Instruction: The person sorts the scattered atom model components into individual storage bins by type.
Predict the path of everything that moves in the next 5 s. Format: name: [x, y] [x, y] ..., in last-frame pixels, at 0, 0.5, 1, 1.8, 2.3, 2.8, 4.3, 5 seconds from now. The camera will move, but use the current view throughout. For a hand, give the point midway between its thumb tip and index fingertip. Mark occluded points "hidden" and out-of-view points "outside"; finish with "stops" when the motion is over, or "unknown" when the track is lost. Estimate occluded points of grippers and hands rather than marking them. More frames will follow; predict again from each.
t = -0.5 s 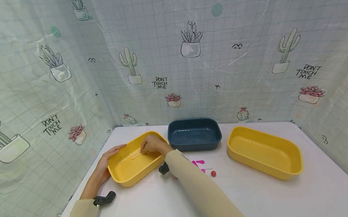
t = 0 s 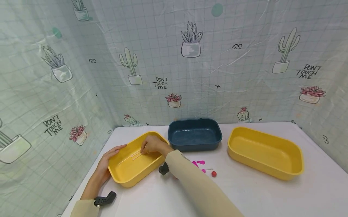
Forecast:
right hand: [141, 154] [141, 153] [141, 152] [140, 150] [147, 149] [162, 151] [207, 166] [205, 169]

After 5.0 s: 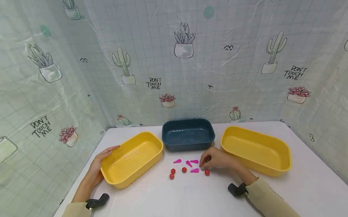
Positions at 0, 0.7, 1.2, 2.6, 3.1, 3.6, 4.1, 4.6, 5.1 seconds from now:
thin white stick: [201, 168] [197, 167] [196, 163] [188, 152] [173, 147] [157, 146] [136, 150] [129, 155] [130, 156]
right hand: [199, 168] [200, 166] [200, 163] [189, 153] [175, 148] [159, 145] [140, 149] [133, 151] [133, 153]

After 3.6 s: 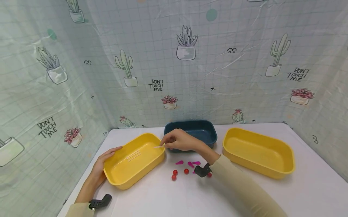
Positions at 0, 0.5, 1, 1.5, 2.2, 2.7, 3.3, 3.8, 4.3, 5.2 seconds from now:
thin white stick: [159, 147] [138, 152] [131, 156] [132, 157] stops
right hand: [161, 147] [143, 150] [135, 152] [136, 154] [135, 158] [135, 158] [136, 158] [136, 155] [142, 148] [177, 154]

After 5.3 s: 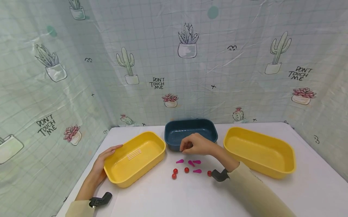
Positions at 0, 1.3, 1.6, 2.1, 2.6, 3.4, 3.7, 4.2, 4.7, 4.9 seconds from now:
left hand: [117, 148] [113, 145] [116, 137] [156, 144] [172, 151] [172, 141] [172, 138] [171, 137] [172, 135] [171, 134]
right hand: [181, 153] [196, 160] [195, 160] [194, 161] [195, 163] [196, 164] [197, 163] [197, 163] [197, 161] [196, 160]

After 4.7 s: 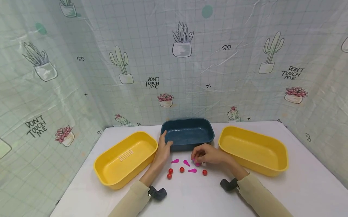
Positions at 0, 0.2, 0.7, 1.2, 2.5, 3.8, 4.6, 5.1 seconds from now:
pink teardrop-shaped model piece: [196, 162] [196, 162] [195, 159] [194, 154] [179, 129] [174, 135] [174, 137] [173, 138]
right hand: [192, 161] [192, 160] [190, 158] [190, 153] [175, 126] [172, 132] [172, 135] [172, 136]

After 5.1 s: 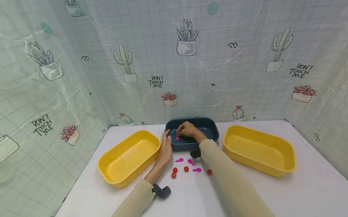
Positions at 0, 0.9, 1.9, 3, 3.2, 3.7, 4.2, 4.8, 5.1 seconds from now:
right hand: [176, 135] [176, 132] [183, 139] [192, 161] [192, 162] [191, 163] [190, 164] [193, 164] [194, 163]

